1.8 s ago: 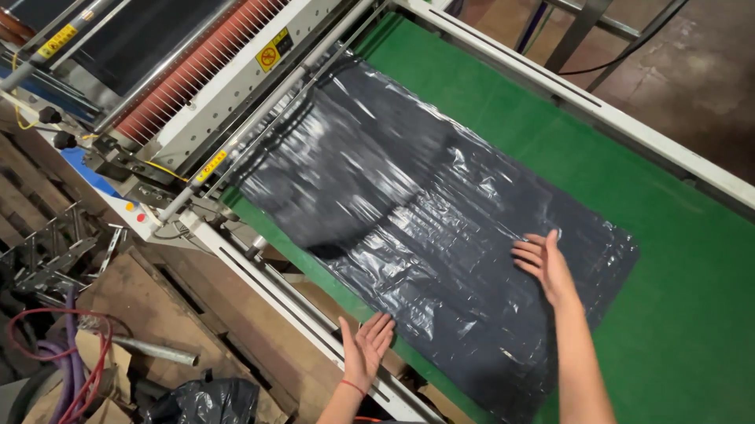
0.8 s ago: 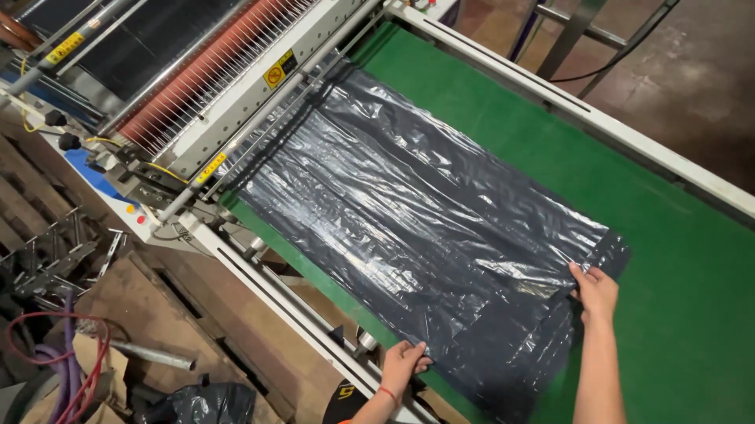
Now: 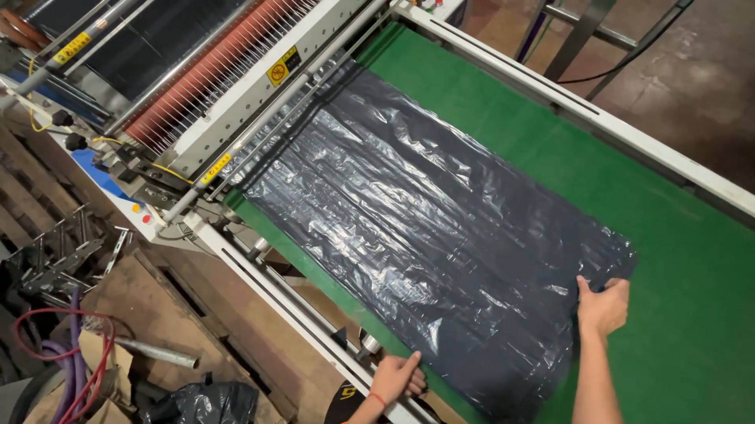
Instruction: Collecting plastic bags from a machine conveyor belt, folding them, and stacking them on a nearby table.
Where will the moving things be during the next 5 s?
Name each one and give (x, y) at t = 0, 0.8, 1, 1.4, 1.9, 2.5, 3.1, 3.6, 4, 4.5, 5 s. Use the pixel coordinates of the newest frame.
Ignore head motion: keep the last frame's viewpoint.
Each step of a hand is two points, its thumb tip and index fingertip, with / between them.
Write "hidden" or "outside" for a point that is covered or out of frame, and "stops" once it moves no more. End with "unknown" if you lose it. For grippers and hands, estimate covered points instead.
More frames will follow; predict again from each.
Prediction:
stack of black plastic bags: (429, 236) (428, 241) (426, 236) (431, 241) (435, 243) (461, 256) (461, 256) (461, 256) outside outside outside
left hand: (420, 352)/(425, 379) (394, 329)/(398, 344) (428, 339)/(426, 348) (427, 346)/(420, 357) (432, 351)/(425, 361) (384, 335)/(404, 343) (391, 348)/(394, 343) outside outside outside outside
right hand: (581, 278)/(609, 287) (609, 263)/(560, 249) (568, 283)/(582, 263) (586, 271)/(594, 277) (590, 272)/(593, 280) (574, 264)/(570, 269) (546, 382)/(513, 390) outside outside unknown

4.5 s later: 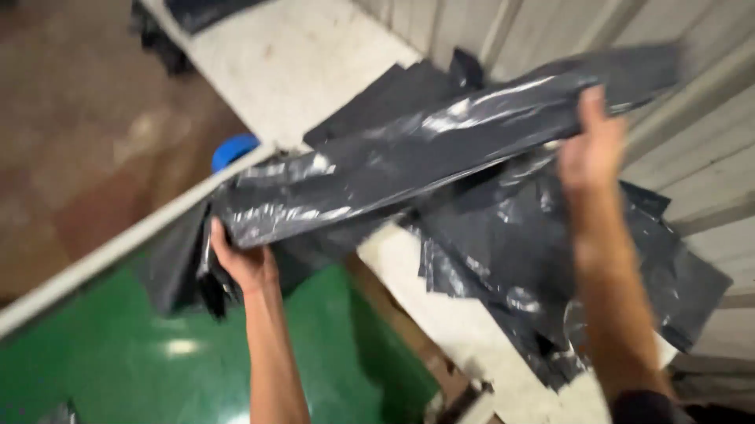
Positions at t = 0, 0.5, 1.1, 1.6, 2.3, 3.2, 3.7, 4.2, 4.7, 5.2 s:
stack of black plastic bags: (413, 159) (502, 196) (519, 197) (307, 196) hidden hidden hidden hidden hidden hidden
left hand: (215, 222)/(225, 198) (353, 145)/(355, 142) (425, 220)/(430, 228) outside outside outside outside outside outside outside
right hand: (591, 90)/(591, 79) (647, 344)/(646, 339) (542, 321)/(564, 306) (319, 333)/(321, 338) outside outside/(72, 409) (58, 409)/(79, 389) outside outside outside/(103, 393)

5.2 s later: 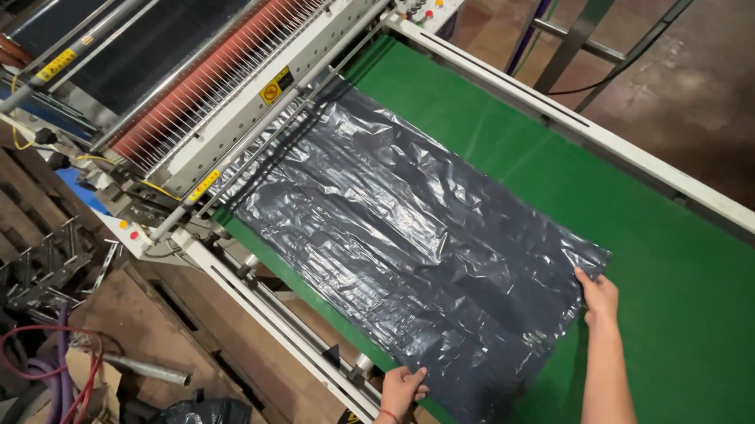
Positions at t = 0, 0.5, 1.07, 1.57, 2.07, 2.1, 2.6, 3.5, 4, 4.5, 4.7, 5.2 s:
stack of black plastic bags: (403, 247) (404, 248) (412, 254) (403, 251) (408, 255) (408, 256) (406, 254) (412, 261) (407, 257) stops
left hand: (425, 368)/(409, 379) (419, 368)/(411, 377) (345, 349)/(385, 347) (410, 369)/(412, 369) (455, 396)/(448, 401) (459, 397)/(443, 408) (472, 407)/(447, 422) (357, 367)/(397, 365) (435, 369)/(422, 385) (437, 389)/(427, 400) (436, 391)/(434, 403) (396, 381)/(413, 394)
right hand: (575, 268)/(597, 275) (576, 269)/(585, 272) (542, 258)/(532, 259) (551, 273)/(548, 266) (579, 256)/(588, 252) (581, 255)/(590, 252) (589, 256)/(598, 254) (582, 273)/(538, 271) (572, 272)/(566, 279) (576, 275)/(594, 281) (576, 274)/(588, 290) (542, 269)/(550, 274)

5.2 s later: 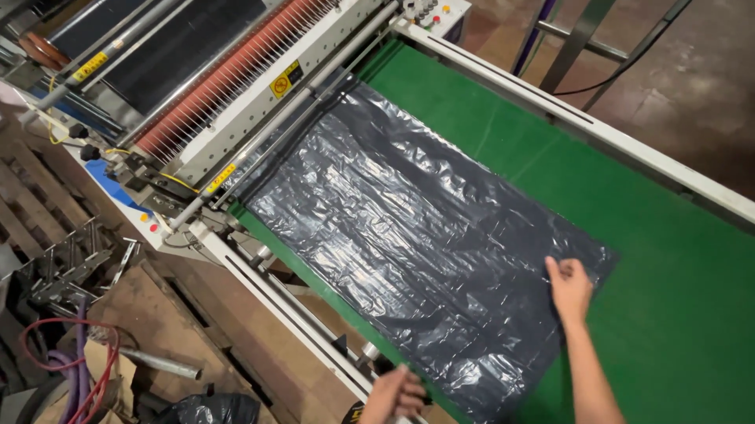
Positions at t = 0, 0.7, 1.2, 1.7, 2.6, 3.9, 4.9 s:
left hand: (405, 365)/(421, 379) (404, 342)/(413, 348) (455, 387)/(438, 394) (453, 398)/(442, 401) (351, 335)/(390, 331) (444, 379)/(440, 394) (361, 339)/(391, 346)
right hand: (550, 261)/(558, 267) (607, 255)/(549, 246) (570, 265)/(588, 275) (578, 272)/(585, 277) (543, 240)/(514, 244) (585, 279)/(593, 284) (539, 254)/(513, 255)

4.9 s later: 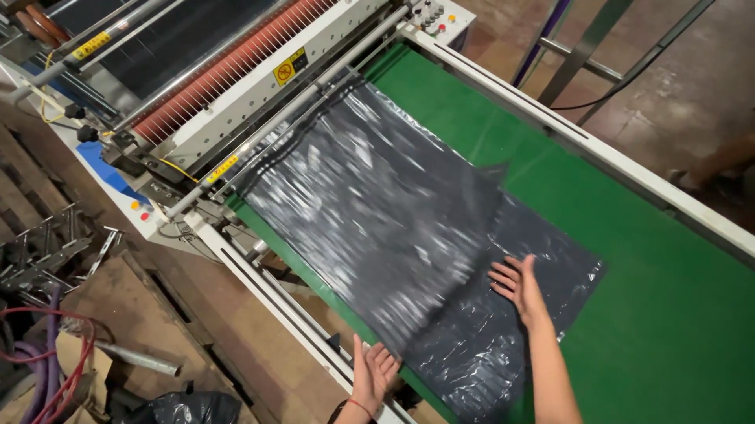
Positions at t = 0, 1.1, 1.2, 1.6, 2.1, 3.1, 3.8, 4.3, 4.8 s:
left hand: (356, 335)/(384, 344) (441, 380)/(424, 395) (440, 380)/(430, 397) (394, 348)/(415, 366) (343, 329)/(383, 319) (436, 372)/(420, 383) (440, 381)/(437, 400) (368, 345)/(394, 353) (414, 354)/(423, 363)
right hand: (534, 258)/(507, 258) (570, 281)/(586, 288) (568, 280)/(583, 287) (552, 267)/(559, 272) (530, 259)/(500, 259) (563, 291)/(571, 295) (563, 294)/(572, 300) (539, 276)/(530, 279) (611, 292)/(566, 279)

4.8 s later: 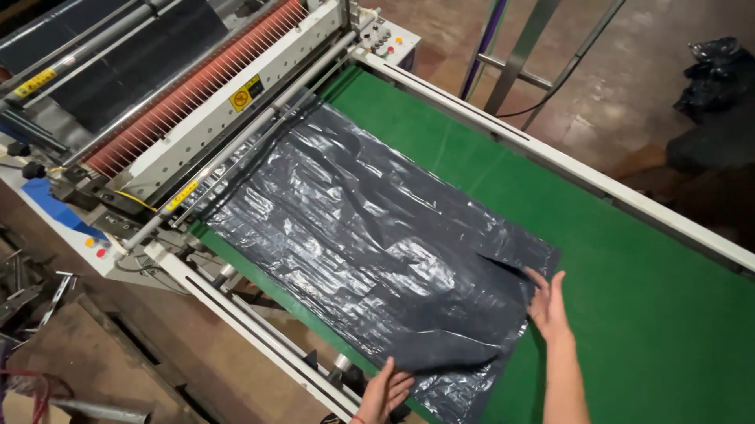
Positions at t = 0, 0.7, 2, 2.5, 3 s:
left hand: (390, 355)/(402, 364) (410, 375)/(397, 387) (363, 350)/(385, 364) (385, 382)/(387, 378) outside
right hand: (561, 271)/(524, 265) (519, 280)/(527, 267) (486, 265)/(485, 269) (545, 423)/outside outside

